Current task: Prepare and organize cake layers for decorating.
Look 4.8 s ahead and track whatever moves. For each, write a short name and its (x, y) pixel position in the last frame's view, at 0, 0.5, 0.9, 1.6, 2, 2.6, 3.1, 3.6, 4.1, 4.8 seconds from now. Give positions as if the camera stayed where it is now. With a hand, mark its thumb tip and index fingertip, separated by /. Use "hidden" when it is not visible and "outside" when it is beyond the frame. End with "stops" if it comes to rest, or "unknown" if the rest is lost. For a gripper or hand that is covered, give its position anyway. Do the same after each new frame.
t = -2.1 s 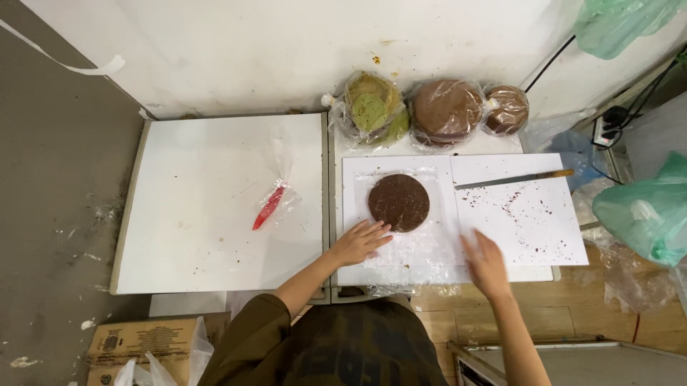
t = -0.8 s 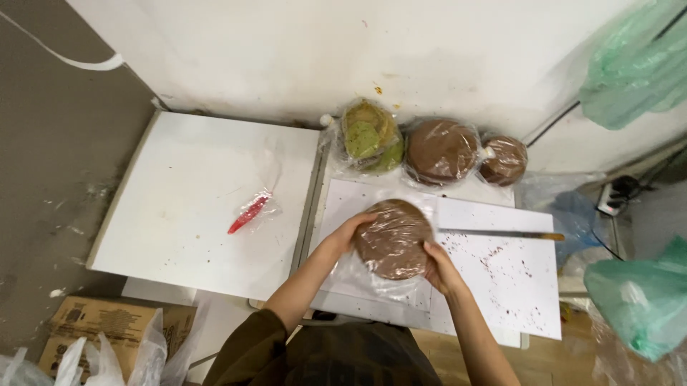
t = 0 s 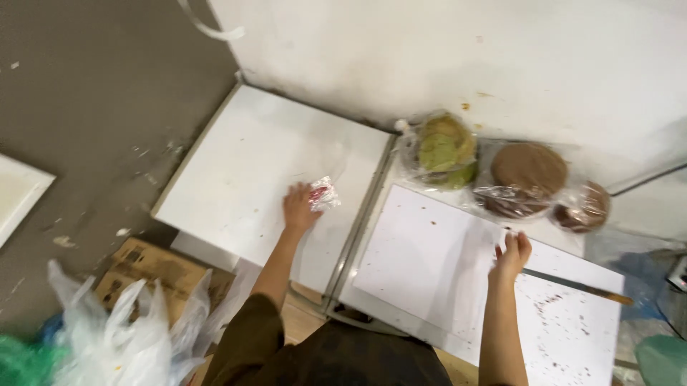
nearly empty red piping bag: (320, 194) (230, 258) outside outside hidden hidden hidden hidden hidden hidden
left hand: (319, 210)/(306, 183) (278, 249)/(275, 239) (276, 344)/(272, 344) outside unknown
right hand: (509, 233)/(520, 231) (357, 254)/(356, 247) (276, 328)/(274, 324) outside unknown

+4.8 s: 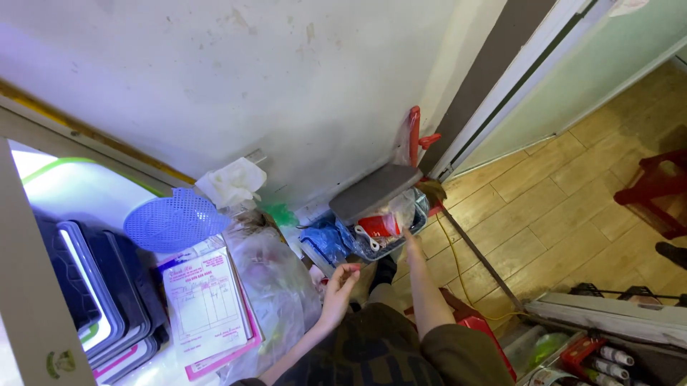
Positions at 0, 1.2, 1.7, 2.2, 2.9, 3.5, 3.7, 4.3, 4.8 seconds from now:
left hand: (356, 271)/(358, 269) outside outside outside unknown
right hand: (404, 225)/(410, 230) outside outside outside outside outside outside unknown

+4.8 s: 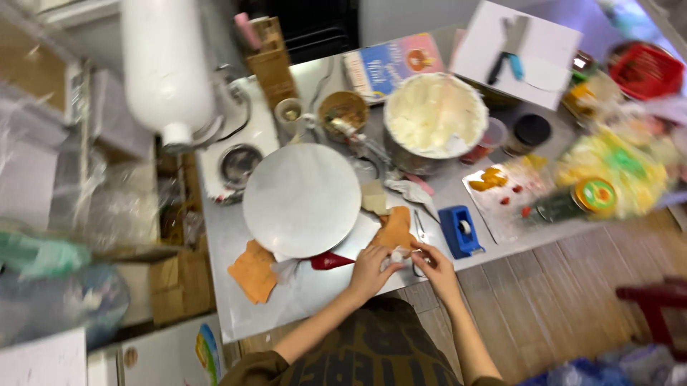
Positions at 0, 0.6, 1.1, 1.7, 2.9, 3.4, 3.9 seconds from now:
small white plastic piece: (399, 256) (575, 316) outside outside hidden (683, 250) (674, 216)
left hand: (400, 267)/(393, 254) (583, 325)/(586, 300) outside outside (685, 225)/(676, 225) (662, 235)/(658, 234) outside
right hand: (415, 257)/(415, 244) (565, 328)/(569, 317) outside outside outside (662, 255)/(672, 246) (669, 224)/(670, 219)

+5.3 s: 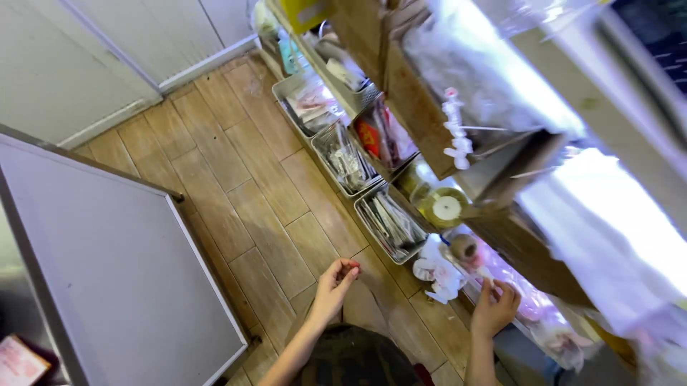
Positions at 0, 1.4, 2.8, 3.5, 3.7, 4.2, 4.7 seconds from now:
left hand: (356, 272)/(358, 268) outside unknown
right hand: (486, 279)/(495, 282) outside unknown

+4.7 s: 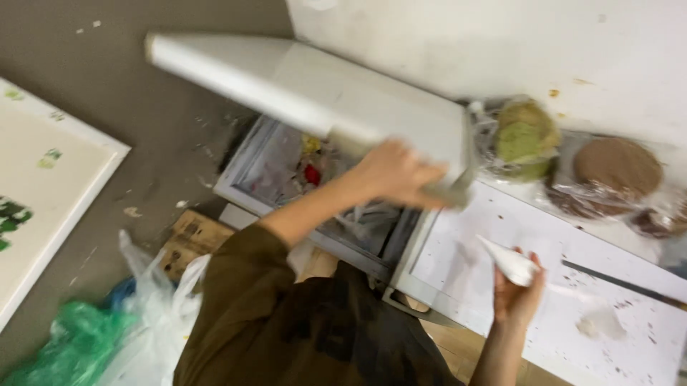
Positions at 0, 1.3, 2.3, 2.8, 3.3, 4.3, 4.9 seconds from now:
white chest freezer lid: (327, 107) (298, 214) hidden hidden hidden hidden hidden
left hand: (441, 214)/(435, 174) (378, 344)/(367, 326) outside outside outside outside outside
right hand: (542, 270)/(533, 255) outside outside outside outside outside outside

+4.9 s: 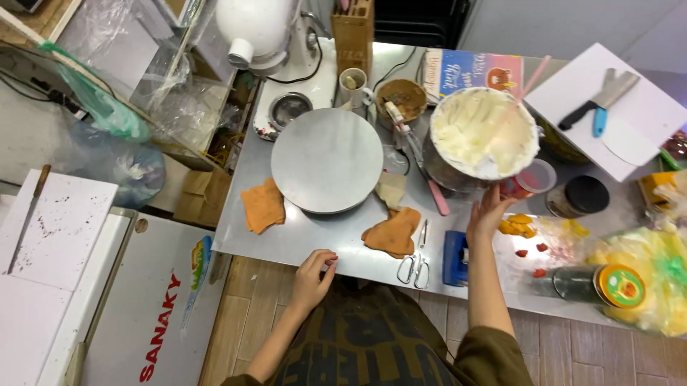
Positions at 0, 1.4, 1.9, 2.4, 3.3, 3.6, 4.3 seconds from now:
metal mixing bowl of cream: (481, 139) (491, 103) (505, 117) (518, 131) (522, 106) stops
small crumpled clear plastic bag: (413, 121) (413, 121) (413, 121) (413, 121) (413, 121) (427, 109) (439, 67)
left hand: (334, 264)/(334, 258) (307, 305)/(307, 297) (291, 281)/(293, 272) (312, 276)/(316, 272) (430, 136)/(416, 134) (431, 131)/(413, 136) (441, 80)/(418, 84)
right hand: (517, 201)/(498, 182) (567, 71)/(557, 85) unknown

